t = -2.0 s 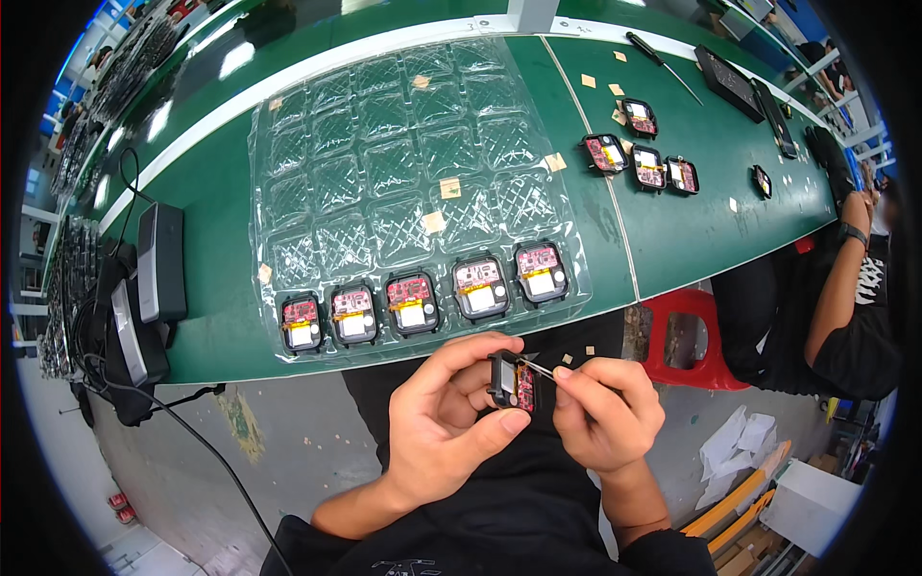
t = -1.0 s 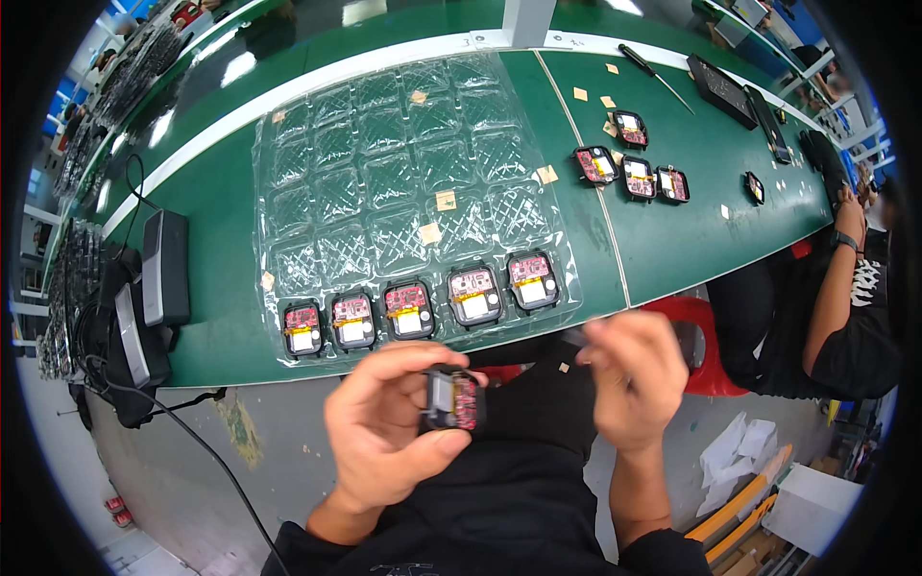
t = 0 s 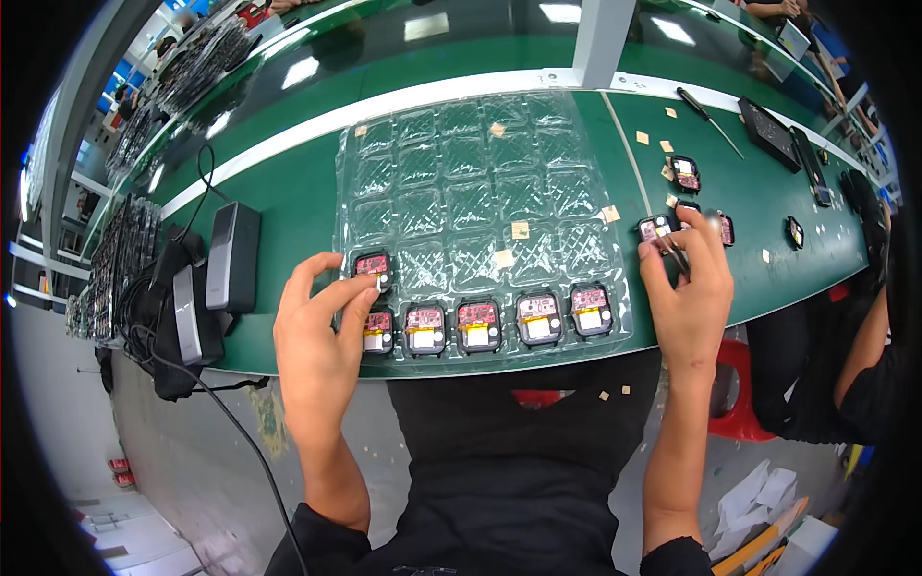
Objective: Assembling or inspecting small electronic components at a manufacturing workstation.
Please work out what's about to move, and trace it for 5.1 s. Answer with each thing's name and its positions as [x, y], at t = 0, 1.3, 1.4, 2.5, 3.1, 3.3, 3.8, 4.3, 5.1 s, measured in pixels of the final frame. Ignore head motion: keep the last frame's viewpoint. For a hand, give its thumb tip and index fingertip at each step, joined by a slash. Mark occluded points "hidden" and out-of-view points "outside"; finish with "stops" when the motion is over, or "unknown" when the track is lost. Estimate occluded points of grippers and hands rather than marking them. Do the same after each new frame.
black smartwatch case with red circuit board: [658, 232] [662, 256] [662, 257] [675, 294] [555, 443] [539, 426] [543, 410] [535, 396] [538, 398]
metal tweezers: [676, 259] [662, 277] [662, 276] [685, 323] [612, 490] [613, 449] [571, 396] [569, 386] [571, 388]
left hand: [369, 294]/[363, 282] [363, 286]/[367, 258] [363, 286]/[368, 258] [365, 287]/[366, 255] [524, 485]/[565, 390] [524, 484]/[527, 383] [546, 467]/[521, 363] [545, 453]/[526, 363] [547, 450]/[522, 366]
right hand: [651, 249]/[668, 241] [650, 257]/[671, 238] [649, 259]/[670, 240] [661, 314]/[686, 285] [540, 492]/[580, 431] [549, 474]/[592, 387] [576, 399]/[585, 388] [575, 392]/[585, 380] [575, 391]/[585, 379]

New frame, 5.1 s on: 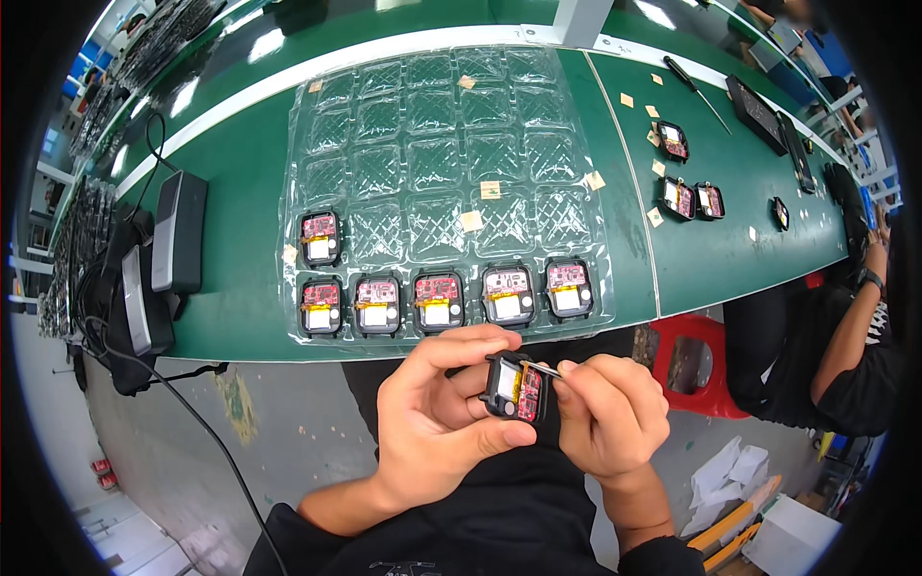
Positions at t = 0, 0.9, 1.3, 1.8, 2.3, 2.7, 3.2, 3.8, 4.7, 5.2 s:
black smartwatch case with red circuit board: [517, 390] [513, 389] [399, 300] [348, 228] [344, 239] [367, 250] [374, 231] [379, 232] [382, 225] [384, 224]
black smartwatch case with red circuit board: [677, 197] [677, 197] [677, 197] [677, 199] [677, 201] [677, 201] [677, 201] [674, 207] [641, 290] [580, 327]
metal tweezers: [550, 372] [542, 375] [684, 233] [676, 227] [678, 229] [680, 233] [679, 233] [672, 230] hidden hidden
left hand: [526, 443]/[495, 348] [519, 440]/[494, 348] [412, 338]/[380, 249] [340, 233]/[327, 203] [346, 237]/[328, 222] [357, 287]/[347, 238] [374, 265]/[370, 245] [347, 267]/[373, 249] [354, 246]/[375, 233] [361, 249]/[374, 234]
right hand: [554, 374]/[567, 362] [550, 383]/[562, 369] [667, 227]/[677, 208] [659, 218]/[672, 206] [660, 222]/[673, 209] [661, 225]/[673, 209] [660, 225]/[673, 211] [660, 231]/[672, 217] [620, 312]/[654, 284] [565, 354]/[598, 321]

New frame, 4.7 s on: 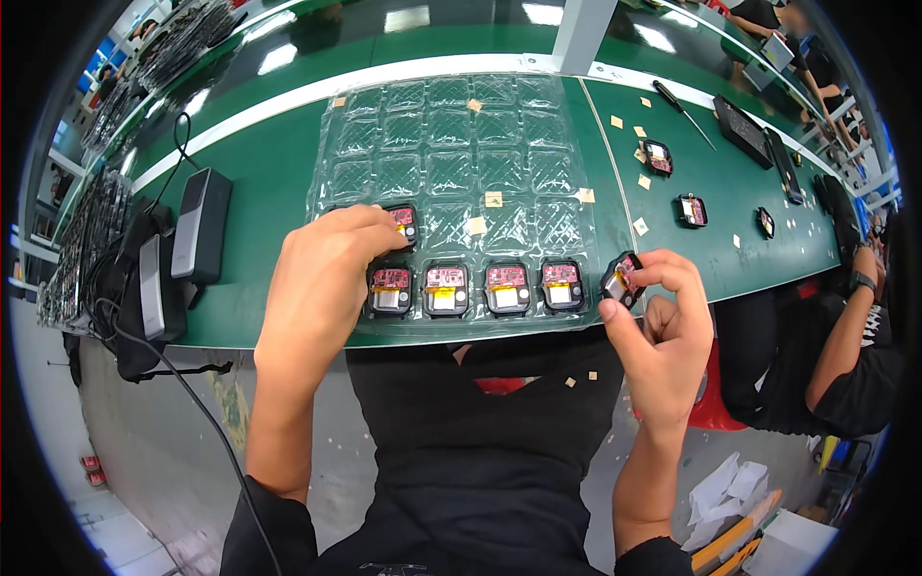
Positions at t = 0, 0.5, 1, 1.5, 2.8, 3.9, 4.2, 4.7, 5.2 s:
black smartwatch case with red circuit board: [622, 279] [571, 316] [576, 306] [586, 313] [494, 360] [515, 359] [514, 358] [509, 365] [511, 365]
left hand: [370, 244]/[390, 234] [377, 248]/[389, 234] [374, 250]/[384, 236] [371, 254]/[392, 237] [510, 422]/[474, 314] [525, 415]/[504, 319] [523, 414]/[505, 317] [524, 419]/[510, 325] [518, 415]/[510, 324]
right hand: [608, 307]/[637, 280] [558, 347]/[587, 315] [564, 341]/[591, 311] [566, 347]/[602, 319] [532, 377]/[558, 359] [550, 375]/[551, 358] [548, 379]/[551, 359] [545, 383]/[551, 364] [548, 383]/[552, 367]

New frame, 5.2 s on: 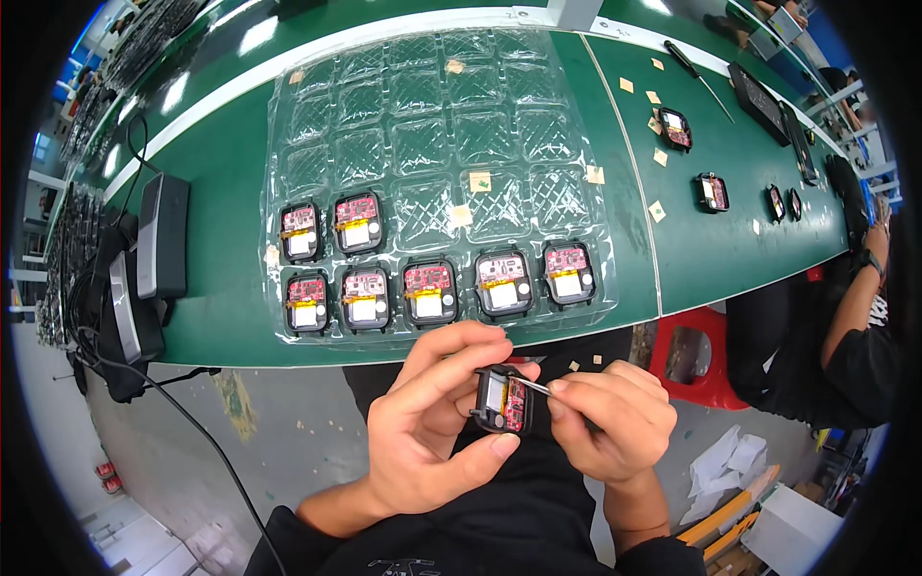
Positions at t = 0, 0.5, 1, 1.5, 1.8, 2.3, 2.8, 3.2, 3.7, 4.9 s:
black smartwatch case with red circuit board: [504, 400] [507, 402] [511, 404] [460, 389] [458, 236] [423, 207] stops
black smartwatch case with red circuit board: [712, 192] [712, 192] [712, 192] [712, 192] [712, 192] [712, 192] [707, 199] [697, 217] [628, 397] [535, 407]
metal tweezers: [539, 387] [538, 387] [536, 388] [691, 296] [707, 227] [706, 246] [706, 248] [704, 245] [678, 430] [565, 377]
left hand: [514, 446]/[504, 341] [519, 447]/[504, 345] [525, 449]/[509, 342] [479, 420]/[459, 360] [450, 251]/[449, 232] [433, 236]/[430, 205] [412, 238]/[430, 202] [417, 229]/[429, 200] [586, 405]/[587, 380] [544, 478]/[521, 340]
right hand: [549, 396]/[554, 384] [551, 394]/[554, 384] [554, 398]/[554, 388] [670, 277]/[685, 254] [698, 219]/[715, 198] [695, 223]/[711, 198] [696, 223]/[711, 200] [676, 226]/[702, 213] [582, 449]/[651, 389] [564, 380]/[577, 367]

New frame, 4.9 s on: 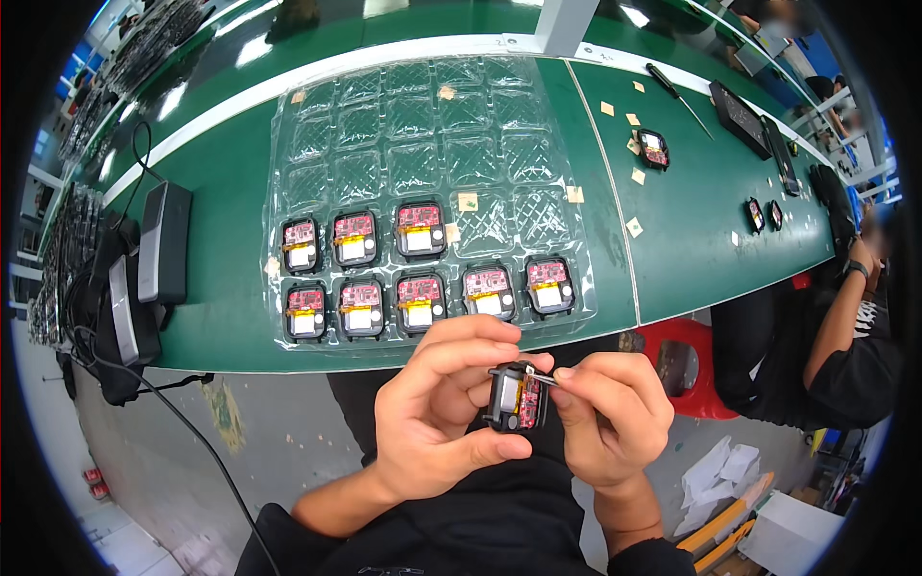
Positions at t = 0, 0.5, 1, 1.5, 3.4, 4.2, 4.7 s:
black smartwatch case with red circuit board: [517, 399] [521, 395] [524, 387] [508, 394] [478, 220] stops
black smartwatch case with red circuit board: [653, 148] [653, 148] [653, 148] [653, 148] [596, 339] [506, 387] [505, 389]
metal tweezers: [547, 380] [548, 375] [548, 369] [593, 379] [631, 350] [543, 376] [541, 371]
left hand: [529, 471]/[505, 344] [533, 459]/[506, 339] [535, 441]/[515, 344] [527, 435]/[504, 359] [521, 443]/[497, 372] [491, 435]/[498, 333] [492, 433]/[492, 336]
right hand: [547, 384]/[558, 370] [549, 381]/[562, 369] [547, 376]/[561, 362] [558, 395]/[576, 362] [580, 362]/[648, 322] [547, 385]/[550, 350] [548, 387]/[554, 361]

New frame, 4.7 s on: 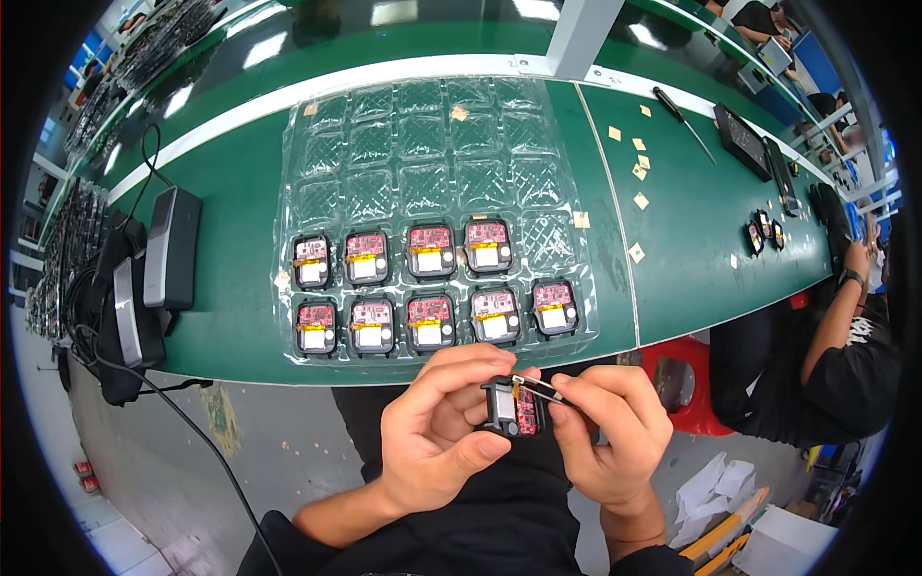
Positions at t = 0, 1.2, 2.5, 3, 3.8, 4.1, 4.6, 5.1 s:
black smartwatch case with red circuit board: [513, 409] [516, 418] [547, 241] [550, 237] [552, 239] [549, 239] stops
metal tweezers: [545, 390] [539, 394] [595, 281] [565, 315] [550, 329] [558, 328] [563, 335] [580, 279]
right hand: [550, 405]/[557, 382] [554, 398]/[555, 385] [615, 278]/[579, 236] [583, 302]/[562, 252] [593, 319]/[564, 251] [602, 333]/[566, 254] [612, 339]/[555, 258] [591, 278]/[558, 252]

